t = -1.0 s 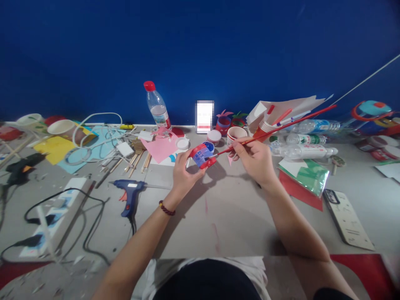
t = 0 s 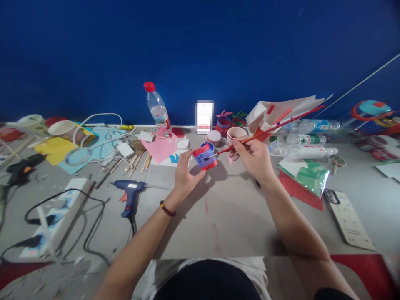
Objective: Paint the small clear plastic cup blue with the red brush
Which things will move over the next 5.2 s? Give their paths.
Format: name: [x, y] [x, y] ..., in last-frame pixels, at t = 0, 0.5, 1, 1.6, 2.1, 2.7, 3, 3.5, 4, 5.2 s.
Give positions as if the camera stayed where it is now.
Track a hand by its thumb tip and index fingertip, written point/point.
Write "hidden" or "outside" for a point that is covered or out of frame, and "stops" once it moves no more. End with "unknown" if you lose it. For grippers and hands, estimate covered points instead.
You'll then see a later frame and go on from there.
small plastic cup painted red and blue: [205, 157] [205, 159] [207, 160] [207, 160] [206, 160] [206, 160] [205, 156] [194, 151] [195, 153] [191, 152]
long red paintbrush: [267, 132] [274, 129] [274, 129] [272, 130] [280, 127] [280, 128] [310, 131] [267, 154] [267, 162] [264, 201]
left hand: [202, 167]/[195, 151] [201, 168]/[196, 152] [203, 169]/[198, 153] [203, 169]/[199, 153] [202, 169]/[197, 152] [204, 170]/[198, 152] [204, 169]/[197, 152] [184, 153]/[198, 156] [184, 153]/[198, 159] [180, 151]/[193, 156]
right hand: [233, 141]/[231, 146] [240, 137]/[238, 141] [237, 137]/[236, 143] [236, 139]/[235, 145] [241, 136]/[240, 141] [242, 135]/[240, 141] [267, 125]/[259, 130] [238, 138]/[236, 132] [234, 146]/[224, 143] [225, 171]/[213, 171]

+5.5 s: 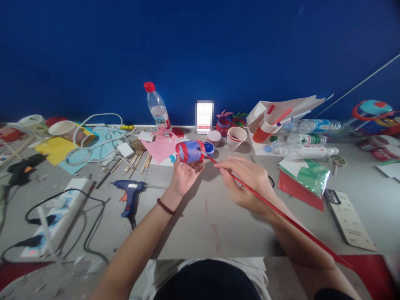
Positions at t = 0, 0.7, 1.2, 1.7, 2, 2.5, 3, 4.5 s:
long red paintbrush: [266, 202] [266, 203] [265, 206] [265, 207] [260, 206] [265, 212] stops
right hand: [225, 170]/[216, 171] [224, 172]/[216, 173] [224, 173]/[214, 171] [221, 177]/[212, 178] [222, 175]/[211, 171] [220, 177]/[210, 176] [219, 180]/[209, 180] [218, 180]/[209, 181]

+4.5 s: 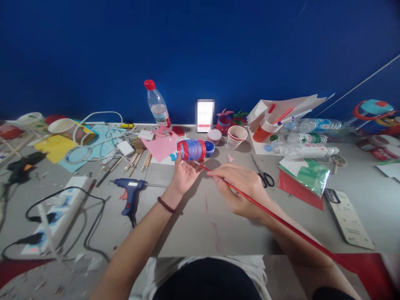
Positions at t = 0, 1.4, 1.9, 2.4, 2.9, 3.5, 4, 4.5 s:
long red paintbrush: [264, 208] [229, 206] [238, 199] [250, 194] [241, 204] [254, 193] [243, 150] [238, 149]
right hand: [218, 178]/[209, 180] [209, 178]/[201, 176] [210, 174]/[203, 175] [221, 166]/[211, 163] [210, 180]/[204, 183] [222, 164]/[212, 162] [220, 146]/[217, 147] [219, 147]/[216, 152]

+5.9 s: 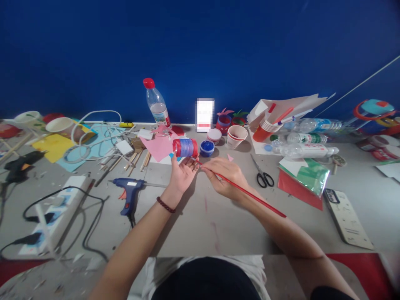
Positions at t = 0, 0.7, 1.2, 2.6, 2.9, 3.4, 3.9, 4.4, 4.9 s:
long red paintbrush: [236, 186] [240, 184] [243, 178] [234, 152] [237, 152] [256, 154] [225, 188] [239, 177] [239, 180]
right hand: [206, 170]/[198, 171] [211, 165]/[203, 166] [212, 163]/[204, 165] [216, 148]/[213, 150] [217, 148]/[213, 150] [225, 145]/[219, 147] [203, 170]/[196, 169] [208, 165]/[202, 167] [210, 165]/[203, 167]

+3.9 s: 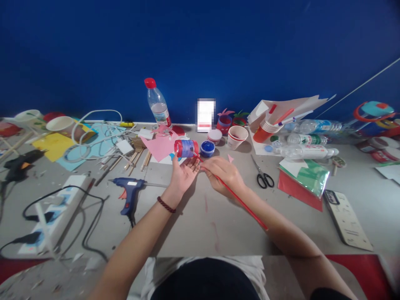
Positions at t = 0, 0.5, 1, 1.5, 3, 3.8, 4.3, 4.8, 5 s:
long red paintbrush: [227, 188] [242, 177] [242, 180] [246, 178] [241, 185] [243, 186] [244, 182] stops
right hand: [205, 170]/[198, 168] [210, 165]/[204, 167] [212, 165]/[206, 166] [214, 162]/[207, 164] [210, 170]/[204, 173] [208, 170]/[201, 173] [212, 165]/[206, 167] [216, 162]/[207, 162] [216, 161]/[208, 160]

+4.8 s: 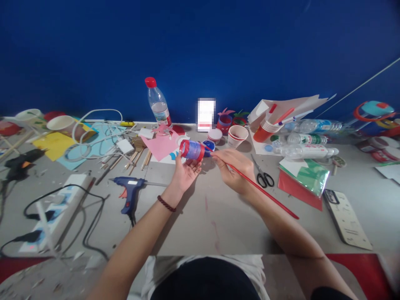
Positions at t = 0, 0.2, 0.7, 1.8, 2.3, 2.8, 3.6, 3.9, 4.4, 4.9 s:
long red paintbrush: [245, 177] [245, 178] [243, 178] [254, 121] [229, 120] [230, 117] [223, 114] [226, 114] [227, 113] [229, 110]
left hand: [180, 150]/[192, 157] [180, 151]/[193, 157] [180, 150]/[191, 157] [178, 149]/[191, 153] [180, 148]/[194, 149] stops
right hand: [217, 160]/[208, 160] [217, 159]/[209, 159] [212, 165]/[205, 168] [225, 130]/[225, 134] [214, 130]/[212, 139] [216, 128]/[216, 136] [213, 126]/[211, 130] [214, 124]/[212, 129] [215, 124]/[214, 129] [218, 124]/[216, 128]

